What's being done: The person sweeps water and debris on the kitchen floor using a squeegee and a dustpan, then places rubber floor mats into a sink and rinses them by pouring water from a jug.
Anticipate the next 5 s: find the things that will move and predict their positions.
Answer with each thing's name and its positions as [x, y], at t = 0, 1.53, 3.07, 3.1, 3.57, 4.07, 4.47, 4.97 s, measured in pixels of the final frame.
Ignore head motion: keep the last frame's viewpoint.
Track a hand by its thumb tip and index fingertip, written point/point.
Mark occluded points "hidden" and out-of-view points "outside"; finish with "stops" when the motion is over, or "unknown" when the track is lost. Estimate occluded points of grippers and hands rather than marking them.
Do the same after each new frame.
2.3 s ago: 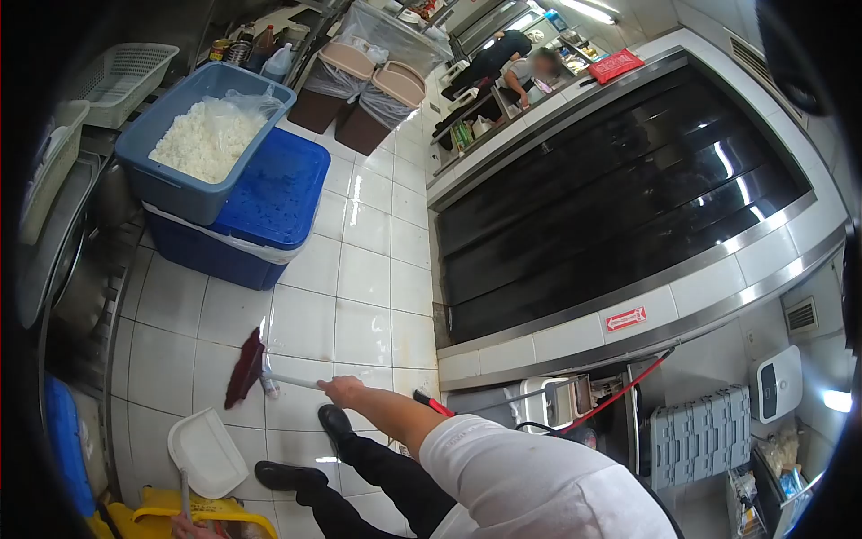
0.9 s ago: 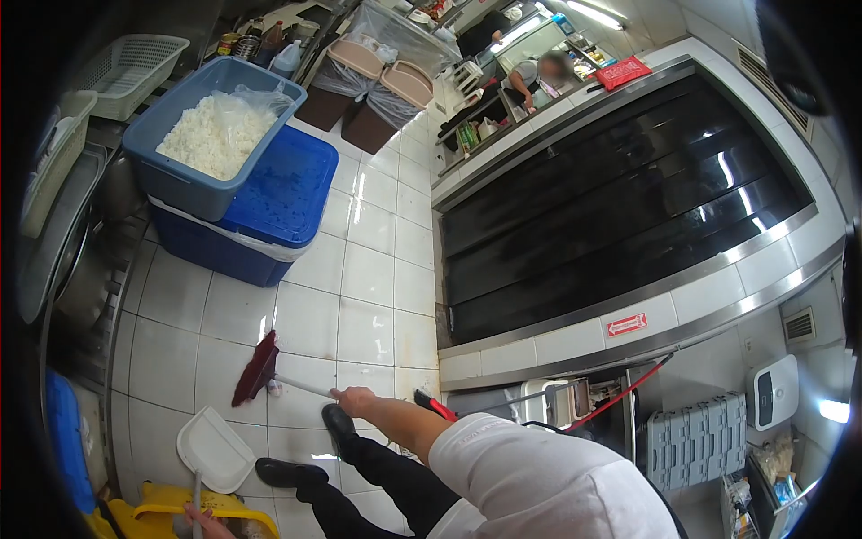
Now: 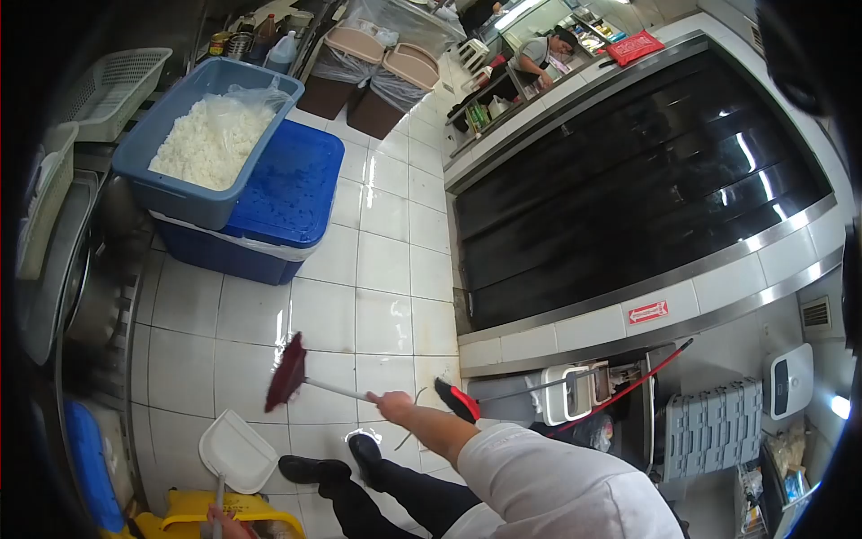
maroon broom with grey handle: [295, 376] [357, 308] hidden hidden [374, 266] [436, 297] [378, 267] [415, 353]
white long-handled dustpan: [237, 454] [230, 373] hidden hidden [269, 311] [281, 289] [287, 285] [300, 314]
left hand: [212, 503]/[210, 506] [164, 428]/[165, 441] unknown
right hand: [382, 405]/[372, 397] [423, 370]/[414, 356] unknown

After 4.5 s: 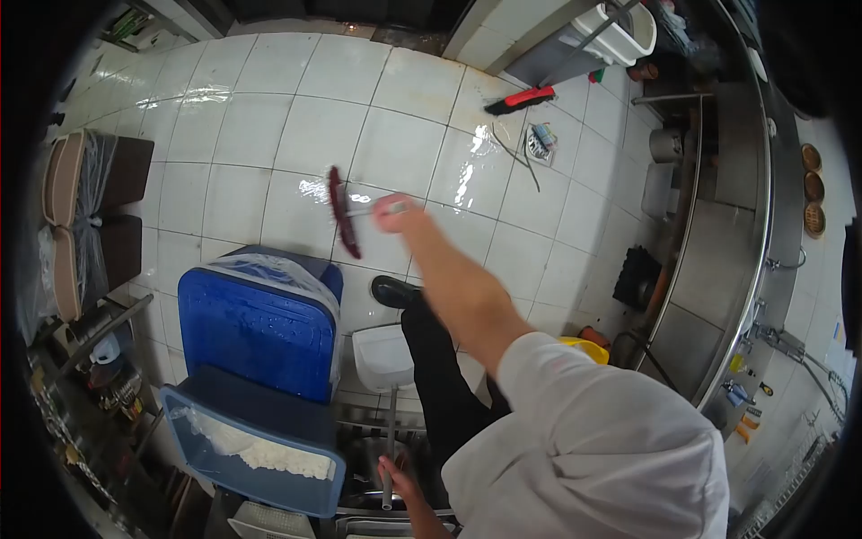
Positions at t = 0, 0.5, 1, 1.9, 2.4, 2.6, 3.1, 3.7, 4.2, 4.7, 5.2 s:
maroon broom with grey handle: [347, 213] [491, 235] [564, 194] [446, 152] [357, 171] [329, 155] [389, 113] [507, 65] [475, 68] [536, 201] [419, 408]
white long-handled dustpan: [385, 361] [419, 358] [468, 367] [382, 379] [362, 360] [358, 360] [376, 325] [425, 299] [462, 324] [468, 357] [500, 406]
left hand: [380, 458]/[388, 454] [409, 447]/[414, 444] [453, 445]/[459, 447] [383, 461]/[392, 461] [356, 454]/[365, 453] [353, 447]/[365, 446] [376, 447]/[384, 446] [420, 405]/[427, 411] [453, 413]/[456, 420] [494, 450]/[496, 443] [539, 464]/[539, 457]
right hand: [382, 200]/[389, 204] [501, 284]/[506, 294] [558, 253]/[559, 261] [440, 221]/[440, 223] [386, 185]/[386, 183] [357, 235]/[358, 239] [443, 124]/[445, 126] [531, 78]/[540, 80] [516, 103]/[520, 110] [564, 211]/[566, 217] [447, 398]/[450, 398]

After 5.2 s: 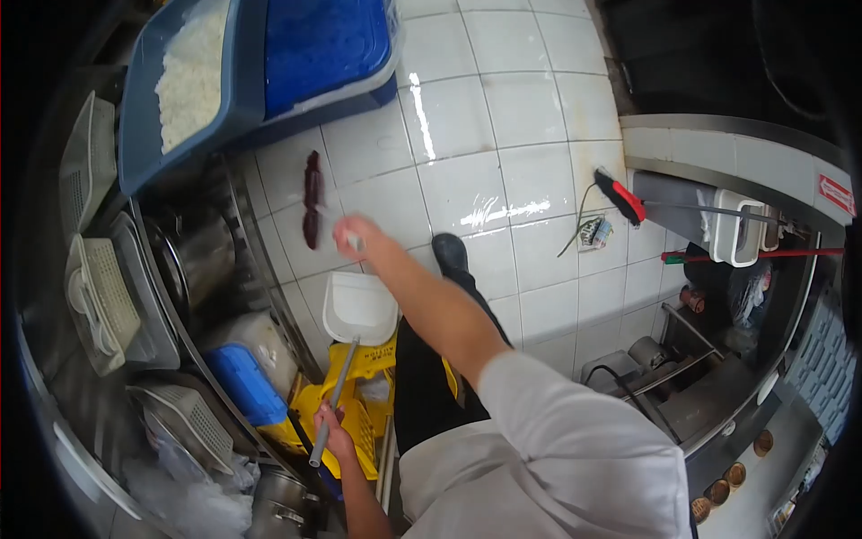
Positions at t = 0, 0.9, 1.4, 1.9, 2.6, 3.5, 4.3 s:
maroon broom with grey handle: [317, 203] [302, 227] [261, 280] [288, 251] [323, 248] [382, 258] [469, 254]
white long-handled dustpan: [360, 310] [297, 330] [301, 341] [307, 346] [298, 344] [403, 399] [378, 410]
left hand: [322, 407]/[328, 403] [333, 408]/[338, 404] [332, 403]/[335, 399] [348, 412]/[343, 405] [334, 411]/[333, 406] [446, 486]/[446, 482] [440, 475]/[441, 470]
right hand: [344, 230]/[346, 234] [398, 236]/[411, 230] [271, 281]/[264, 279] [348, 210]/[332, 209] [397, 216]/[378, 211] [496, 250]/[485, 236] [582, 286]/[578, 260]

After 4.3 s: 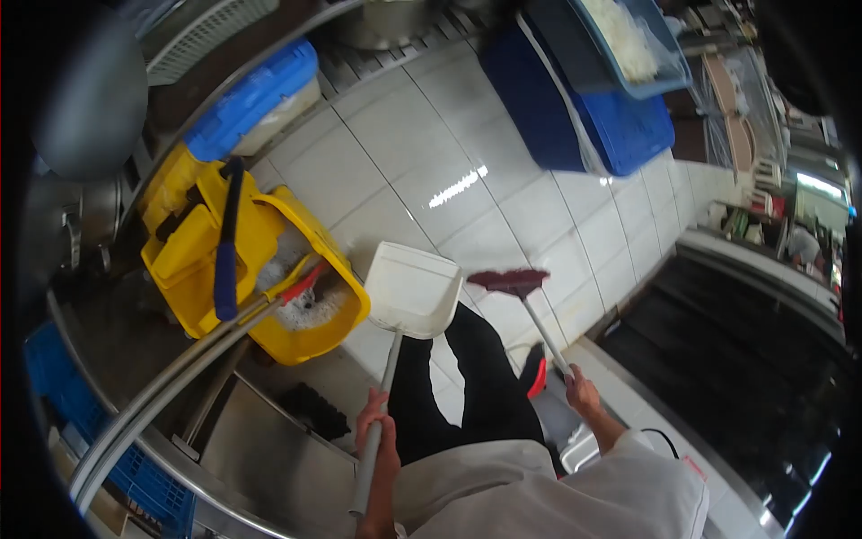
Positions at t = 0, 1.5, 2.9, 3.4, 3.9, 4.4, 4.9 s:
maroon broom with grey handle: [519, 290] [308, 138] [499, 84] [584, 240] [597, 208] [570, 352] [556, 423]
white long-handled dustpan: [411, 292] [326, 180] [540, 210] [531, 168] [540, 181] [597, 282] [584, 390]
left hand: [390, 420]/[386, 415] [316, 288]/[332, 280] [512, 243]/[507, 278] [499, 140]/[485, 160] [535, 120]/[516, 134] [609, 267]/[590, 262] [592, 382]/[588, 377]
right hand: [567, 377]/[573, 363] [332, 143]/[328, 135] [520, 161]/[515, 144] [591, 319]/[591, 308] [577, 215]/[573, 209] [545, 360]/[543, 361] [530, 446]/[525, 443]

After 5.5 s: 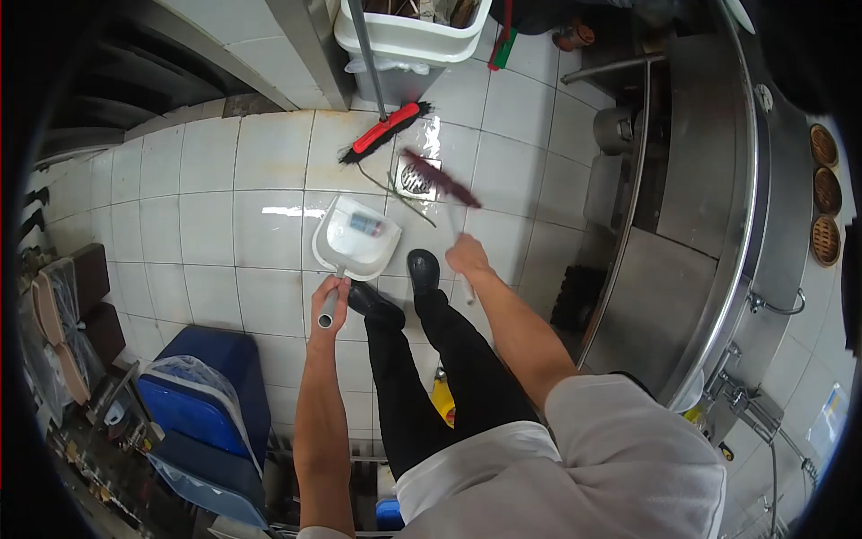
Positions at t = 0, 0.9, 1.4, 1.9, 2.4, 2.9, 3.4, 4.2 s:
maroon broom with grey handle: [442, 185] [360, 247] [368, 249] [359, 239] [345, 201] [393, 248] [606, 293] [586, 304]
white long-handled dustpan: [354, 241] [340, 247] [330, 254] [315, 257] [299, 269] [317, 260] [621, 81] outside
small blue-green wrapper: [364, 224] [331, 248] [318, 254] [307, 254] [296, 263] [311, 254] [545, 84] hidden
thin green vegetable stalk: [412, 206] [351, 246] [330, 249] [327, 247] [317, 255] [337, 233] [544, 33] hidden
curved green vegetable stalk: [373, 179] [351, 212] [335, 238] [308, 221] [308, 221] [291, 304] [814, 328] hidden
left hand: [348, 278]/[346, 287] [323, 306]/[321, 310] [311, 321]/[307, 321] [287, 316]/[287, 319] [272, 331]/[272, 333] [266, 372]/[272, 370] unknown
right hand: [451, 247]/[459, 243] [397, 318]/[403, 301] [376, 314]/[382, 313] [358, 308]/[366, 299] [336, 266]/[350, 257] [434, 364]/[442, 346] [586, 342]/[581, 350] [559, 371]/[554, 376]

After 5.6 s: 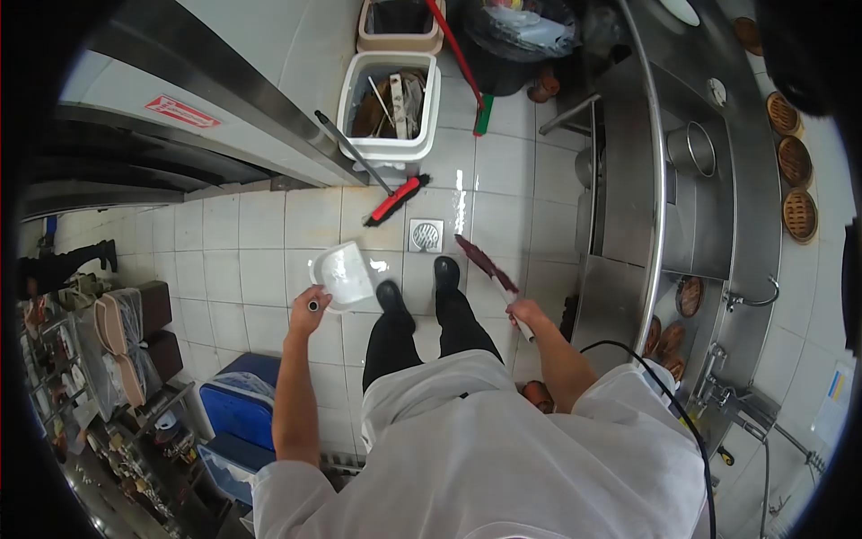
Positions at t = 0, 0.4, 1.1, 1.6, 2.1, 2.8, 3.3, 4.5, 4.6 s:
maroon broom with grey handle: [493, 271] [495, 264] [421, 226] [354, 243] [344, 279] [253, 352] [324, 343] [324, 411] [326, 391]
white long-handled dustpan: [342, 278] [327, 272] [326, 272] [326, 272] [311, 286] [299, 406] [362, 457] [372, 465] [365, 466]
left hand: [329, 295]/[325, 291] [256, 303]/[252, 302] [314, 296]/[299, 287] [339, 369]/[328, 375] [246, 315]/[234, 319] [293, 491]/[299, 490] [344, 526]/[352, 523] [359, 538]/[364, 536] outside/[359, 538]
right hand: [506, 309]/[510, 320] [509, 308]/[509, 317] [448, 270]/[450, 279] [397, 262]/[403, 266] [389, 311]/[394, 312] [278, 357]/[280, 360] [364, 367]/[368, 370] [346, 404]/[347, 408] [353, 402]/[354, 403]

